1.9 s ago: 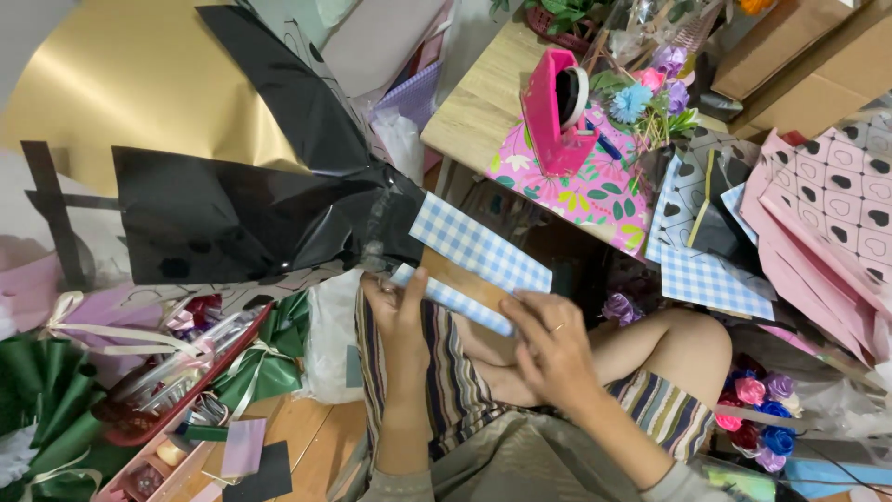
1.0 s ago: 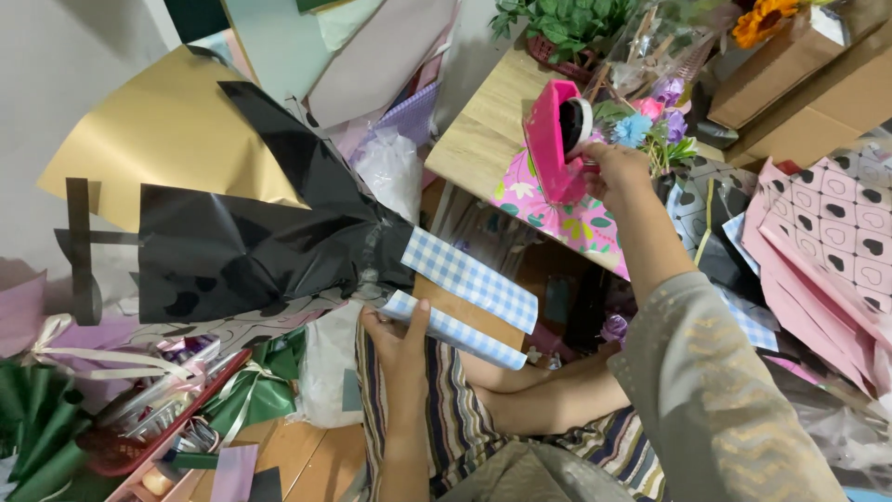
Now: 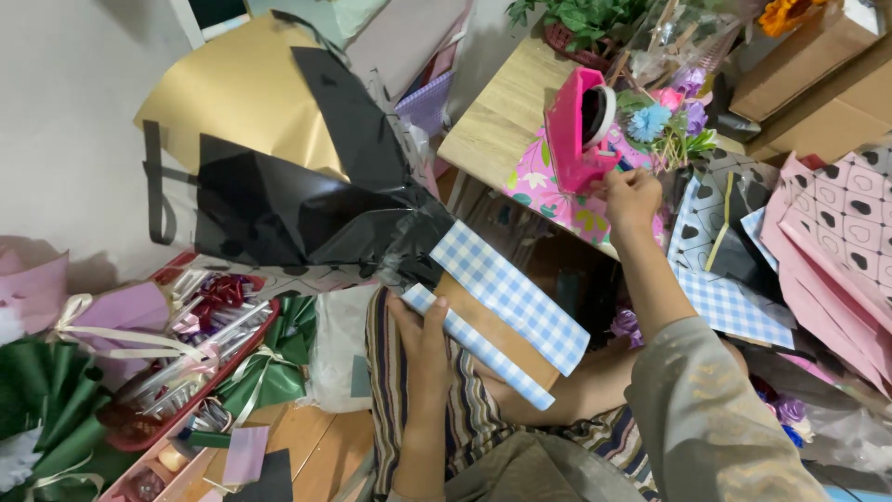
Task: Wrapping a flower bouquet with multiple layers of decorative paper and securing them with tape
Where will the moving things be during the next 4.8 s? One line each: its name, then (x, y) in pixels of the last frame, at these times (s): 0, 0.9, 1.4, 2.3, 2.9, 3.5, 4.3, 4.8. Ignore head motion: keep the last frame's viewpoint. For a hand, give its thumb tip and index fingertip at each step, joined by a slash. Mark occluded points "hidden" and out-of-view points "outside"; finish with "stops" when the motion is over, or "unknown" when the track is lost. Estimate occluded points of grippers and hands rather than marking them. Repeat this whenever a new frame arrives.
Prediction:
flower bouquet wrapped in black and gold paper: (334, 209) (355, 191) (333, 200) (330, 202) (337, 203) (316, 210) (332, 184) (339, 176)
blue gingham paper sheet: (509, 297) (523, 309) (521, 284) (524, 282) (531, 278) (522, 280) (527, 297) (527, 307)
piece of clear tape: (613, 167) (635, 187) (532, 326) (513, 328) (520, 331) (515, 331) hidden hidden
left hand: (448, 294)/(405, 275) (468, 305)/(406, 273) (491, 316)/(430, 281) (492, 311)/(432, 279) (516, 317)/(432, 276) (496, 313)/(405, 292) (477, 303)/(393, 267) (468, 305)/(394, 263)
right hand: (604, 173)/(608, 180) (633, 192)/(630, 197) (532, 340)/(526, 341) (525, 341)/(520, 344) (531, 338)/(527, 340) (517, 332)/(544, 354) unknown

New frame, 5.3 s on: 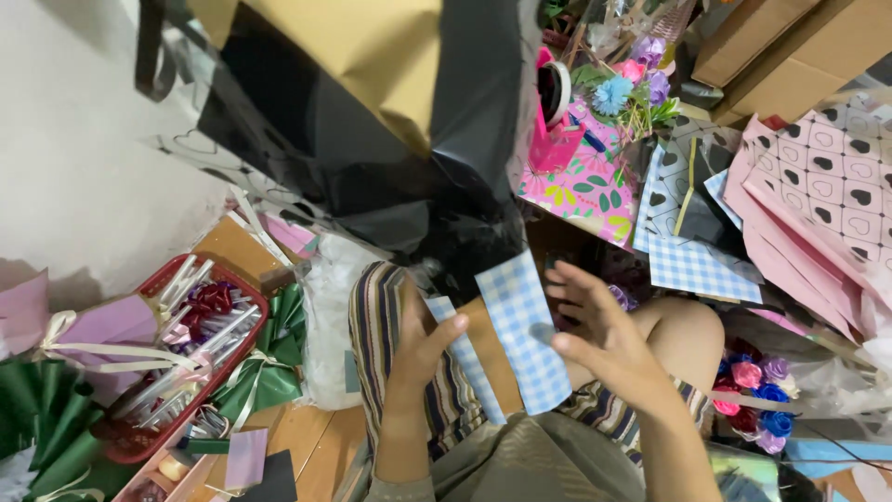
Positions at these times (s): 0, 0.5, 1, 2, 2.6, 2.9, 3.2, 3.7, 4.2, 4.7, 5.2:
flower bouquet wrapped in black and gold paper: (397, 160) (433, 155) (440, 136) (397, 107) (400, 123) (421, 137) (416, 131) (413, 132) (418, 132) (466, 139) (478, 148)
blue gingham paper sheet: (523, 332) (514, 335) (513, 323) (507, 319) (511, 322) hidden hidden hidden hidden hidden hidden
blue gingham paper sheet: (702, 269) (702, 269) (702, 269) (701, 250) (765, 224) (573, 298) (529, 315) (531, 318) (531, 312) (566, 336) (556, 339)
left hand: (464, 312)/(430, 246) (449, 290)/(423, 250) (488, 296)/(453, 259) (469, 299)/(434, 254) (471, 302)/(440, 263) (482, 292)/(452, 261) (449, 293)/(455, 268) (471, 318)/(448, 260) (491, 300)/(437, 265) (530, 322)/(498, 270) (541, 330)/(507, 276)
right hand: (556, 338)/(557, 268) (500, 352)/(509, 274) (504, 350)/(517, 273) (712, 256)/(694, 255) (813, 240)/(807, 229) (570, 385)/(540, 355) (524, 409)/(497, 379) (537, 405)/(501, 379) (538, 423)/(506, 388) (539, 329)/(561, 270) (553, 327)/(573, 264)

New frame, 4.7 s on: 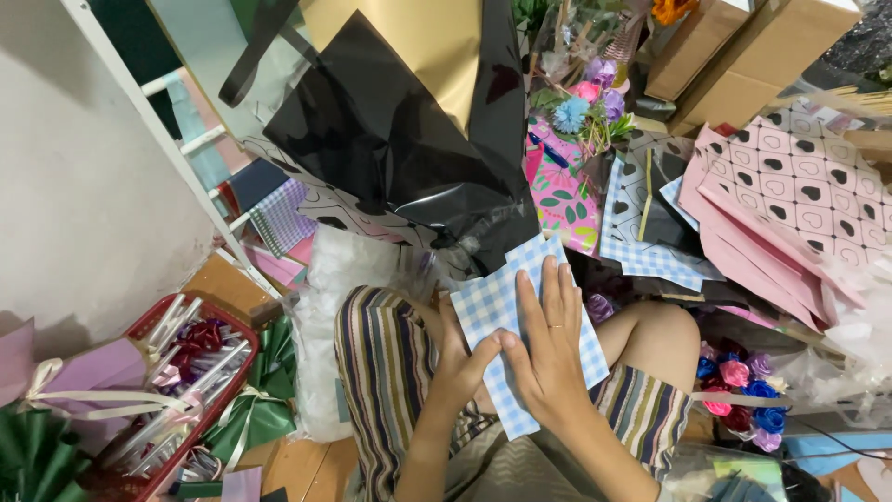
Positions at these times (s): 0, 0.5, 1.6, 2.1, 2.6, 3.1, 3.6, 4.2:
flower bouquet wrapped in black and gold paper: (425, 160) (436, 168) (437, 171) (434, 172) (407, 179) (367, 192) (336, 200) (356, 198)
blue gingham paper sheet: (523, 335) (510, 337) (506, 333) (508, 338) (502, 351) (484, 361) (478, 360) (466, 347)
left hand: (499, 328)/(469, 282) (509, 334)/(476, 287) (518, 339)/(487, 293) (508, 338)/(484, 296) (516, 352)/(477, 288) (489, 348)/(414, 279) (469, 345)/(455, 290) (477, 318)/(408, 277)
right hand: (507, 334)/(522, 276) (518, 330)/(533, 270) (510, 337)/(536, 268) (493, 355)/(537, 271) (496, 376)/(545, 271) (498, 381)/(535, 273) (491, 390)/(505, 289) (493, 381)/(489, 310)

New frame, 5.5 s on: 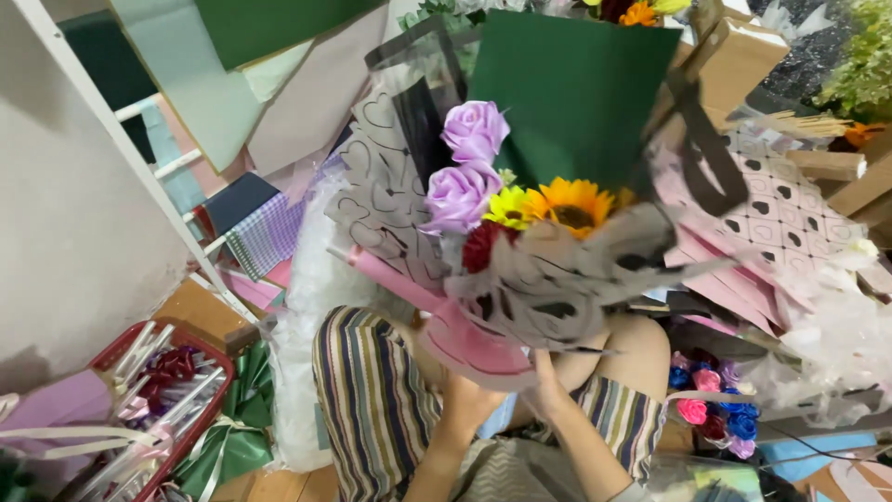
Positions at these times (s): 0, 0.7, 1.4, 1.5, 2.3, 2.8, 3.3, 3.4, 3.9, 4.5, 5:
flower bouquet wrapped in black and gold paper: (516, 223) (363, 231) (396, 199) (368, 209) (335, 223) (323, 225) (311, 234) (304, 234) (261, 254) (208, 263) (165, 268)
blue gingham paper sheet: (498, 411) (482, 375) (483, 374) (475, 378) (460, 379) (464, 378) (467, 379) (467, 382) (457, 382) (435, 363) (405, 350)
left hand: (522, 355)/(496, 318) (476, 355)/(467, 306) (443, 353)/(426, 292) (454, 351)/(411, 291) (457, 330)/(418, 293) (455, 334)/(424, 295) (470, 358)/(440, 303) (466, 360)/(443, 308) (458, 366)/(433, 310) (426, 336)/(379, 305) (378, 330)/(334, 307)
right hand: (527, 338)/(497, 329) (479, 379)/(491, 301) (489, 356)/(483, 300) (478, 362)/(474, 298) (451, 364)/(458, 290) (456, 369)/(460, 295) (456, 387)/(461, 297) (454, 391)/(460, 297) (447, 406)/(452, 299) (491, 288)/(484, 256) (505, 166)/(514, 163)

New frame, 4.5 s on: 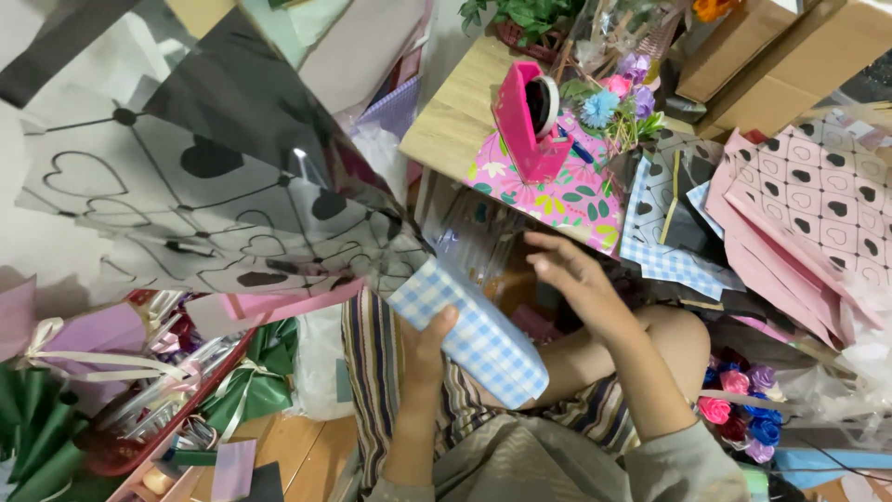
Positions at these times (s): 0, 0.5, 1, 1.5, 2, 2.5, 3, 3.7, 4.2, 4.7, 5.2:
flower bouquet wrapped in black and gold paper: (251, 209) (208, 210) (228, 212) (233, 210) (253, 212) (266, 220) (291, 211) (292, 213) (320, 206) (357, 200) (370, 209)
blue gingham paper sheet: (471, 335) (443, 319) (444, 319) (449, 321) (457, 323) (464, 326) (473, 325) (474, 325) (483, 329) (488, 333) (487, 322)
piece of clear tape: hidden hidden hidden hidden (571, 152) (554, 196) (494, 334) (498, 347) (494, 334) hidden hidden
left hand: (466, 306)/(417, 269) (419, 295)/(371, 267) (436, 294)/(363, 271) (442, 292)/(364, 267) (450, 295)/(379, 267) (458, 298)/(382, 270) (463, 303)/(408, 269) (467, 301)/(409, 267) (495, 304)/(412, 263) (501, 307)/(420, 267) (495, 302)/(467, 291)
right hand: (539, 263)/(532, 229) (562, 134)/(570, 131) (554, 129)/(557, 135) (566, 151)/(567, 153) (566, 161)/(572, 165) (557, 192)/(554, 196) (505, 336)/(506, 288) (500, 339)/(505, 300) (496, 330)/(509, 296) (503, 341)/(513, 309) (496, 370)/(504, 321)

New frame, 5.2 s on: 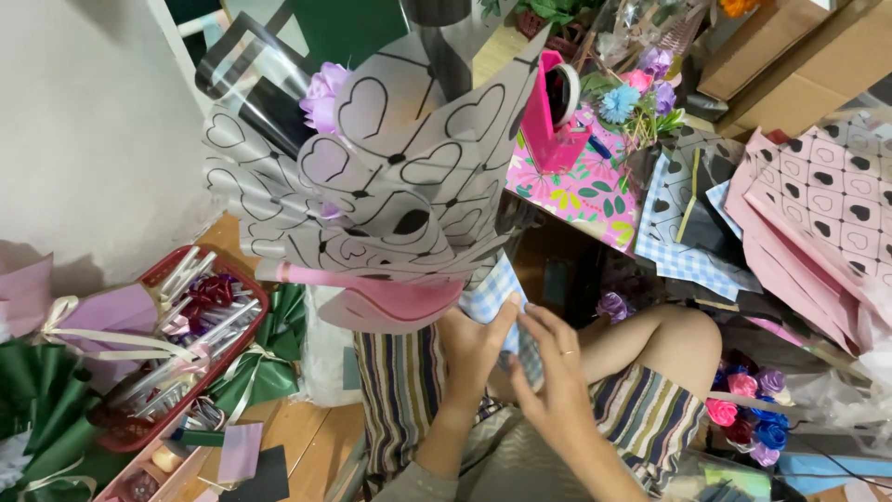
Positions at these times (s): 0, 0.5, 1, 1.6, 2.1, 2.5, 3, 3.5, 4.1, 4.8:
flower bouquet wrapped in black and gold paper: (390, 195) (510, 138) (582, 142) (594, 148) (558, 155) (554, 154) (492, 148) (427, 143) (355, 141) (354, 136)
blue gingham paper sheet: (505, 314) (531, 282) (549, 300) (547, 326) (537, 333) (539, 334) (511, 324) (494, 322) (479, 304) (472, 302)
left hand: (514, 293)/(485, 282) (555, 316)/(476, 261) (535, 308)/(461, 255) (519, 306)/(488, 257) (511, 303)/(506, 258) (541, 307)/(474, 245) (510, 303)/(444, 245) (472, 297)/(402, 241) (446, 276)/(373, 252) (441, 276)/(370, 250)
right hand: (512, 362)/(521, 313) (533, 316)/(590, 272) (527, 319)/(601, 252) (543, 343)/(569, 251) (536, 352)/(552, 256) (538, 352)/(549, 257) (509, 371)/(519, 260) (501, 377)/(505, 264) (595, 129)/(592, 130) (591, 126)/(596, 125)

